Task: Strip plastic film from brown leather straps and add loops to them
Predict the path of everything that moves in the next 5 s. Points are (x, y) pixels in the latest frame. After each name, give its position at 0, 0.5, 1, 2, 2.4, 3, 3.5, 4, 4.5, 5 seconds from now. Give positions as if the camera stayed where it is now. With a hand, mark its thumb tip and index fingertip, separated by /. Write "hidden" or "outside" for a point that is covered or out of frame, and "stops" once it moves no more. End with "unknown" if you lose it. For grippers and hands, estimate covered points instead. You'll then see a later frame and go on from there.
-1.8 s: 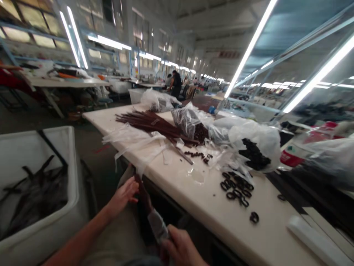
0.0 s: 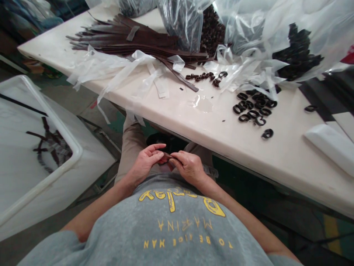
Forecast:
brown leather strap with plastic sleeve: (168, 157) (173, 164) (177, 163) (193, 155) (190, 157) (190, 145) (183, 151) (176, 151) (173, 153) (170, 154)
small brown loop: hidden hidden hidden (191, 74) (194, 87) (185, 142) hidden hidden hidden hidden
left hand: (164, 154)/(165, 146) (167, 165)/(169, 167) (174, 163)/(171, 165) (193, 77)/(194, 76) (194, 89)/(193, 83) (185, 144)/(184, 136) (178, 148)/(180, 144) (180, 157)/(182, 151) (176, 158)/(177, 152) (173, 160)/(173, 154)
right hand: (171, 159)/(169, 158) (175, 166)/(176, 170) (178, 166)/(178, 171) (193, 156)/(189, 156) (195, 160)/(190, 165) (195, 149)/(188, 152) (185, 155)/(183, 156) (177, 158)/(180, 162) (177, 164)/(181, 167) (177, 168)/(181, 170)

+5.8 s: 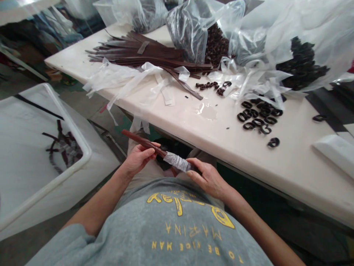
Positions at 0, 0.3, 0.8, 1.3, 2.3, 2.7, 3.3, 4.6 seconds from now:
brown leather strap with plastic sleeve: (169, 157) (167, 161) (183, 162) (295, 78) (219, 137) (206, 144) (178, 154) (163, 159)
left hand: (155, 151)/(158, 146) (163, 163)/(164, 155) (142, 137)/(141, 137) (167, 144)/(170, 139) (184, 170)/(182, 174) (166, 167)/(169, 168) (153, 169)/(155, 170) (165, 163)/(172, 158)
right hand: (188, 172)/(183, 165) (180, 170)/(176, 169) (187, 164)/(194, 173) (289, 78)/(283, 84) (251, 110)/(242, 110) (275, 107)/(247, 105) (217, 123)/(210, 119) (172, 166)/(171, 176)

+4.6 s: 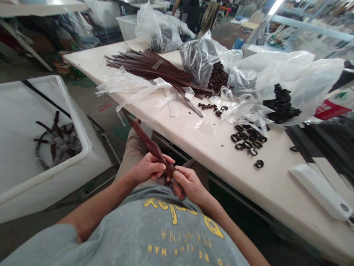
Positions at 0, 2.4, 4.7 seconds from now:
right hand: (173, 171)/(169, 181) (272, 154)/(264, 151) (197, 95)/(201, 96)

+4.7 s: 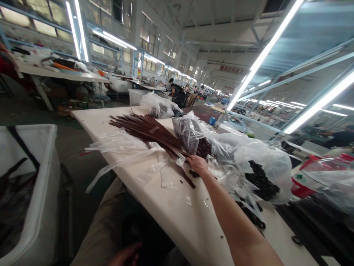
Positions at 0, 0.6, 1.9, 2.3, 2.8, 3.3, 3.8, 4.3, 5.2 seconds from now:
bundle of brown leather straps: (152, 131) (152, 131) (150, 130) (150, 131) (152, 132) (155, 145) (153, 141) stops
bare brown leather strap: hidden hidden (160, 172) (160, 166) (159, 165) (162, 170) (159, 164) (151, 199) outside
right hand: (187, 160)/(191, 161) (190, 157)/(188, 158) (172, 135)/(174, 138) (166, 143)/(170, 137) (168, 136)/(171, 132) (169, 158)/(172, 152) (177, 160)/(176, 153) (169, 249)/outside outside

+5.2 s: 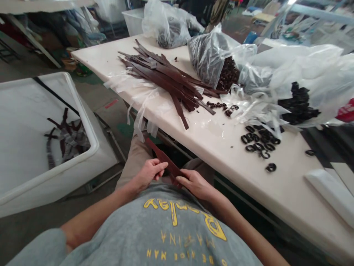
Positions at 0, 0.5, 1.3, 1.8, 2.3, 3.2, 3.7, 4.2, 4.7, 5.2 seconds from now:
bare brown leather strap: (170, 167) (177, 170) (172, 168) (168, 170) (172, 170) (171, 169) (171, 169) (172, 173) stops
left hand: (169, 164)/(161, 171) (161, 160)/(155, 168) (169, 162)/(168, 171) (159, 156)/(171, 161) (168, 165)/(173, 160) (168, 165)/(170, 164) (167, 166)/(169, 166) (167, 169)/(169, 170) (165, 171)/(168, 172) (164, 170)/(166, 168)
right hand: (178, 177)/(177, 183) (186, 172)/(191, 181) (174, 168)/(173, 170) (169, 174)/(166, 173) (171, 172)/(169, 172) (171, 172)/(169, 173) (175, 172)/(170, 173) (172, 177)/(172, 183) stops

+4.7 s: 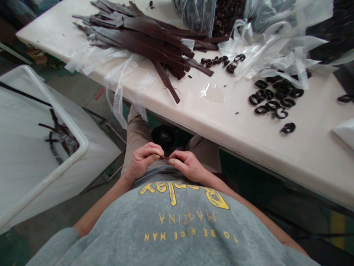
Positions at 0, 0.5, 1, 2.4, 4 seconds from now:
bare brown leather strap: (166, 158) (167, 156) (163, 158) (167, 161) (162, 137)
left hand: (159, 156)/(162, 156) (157, 155)/(160, 153) (167, 165)/(167, 156) (170, 165)/(170, 160) (157, 134)/(163, 134)
right hand: (168, 161)/(170, 167) (169, 162)/(171, 165) (168, 160)/(172, 166) (168, 171)/(170, 172) unknown

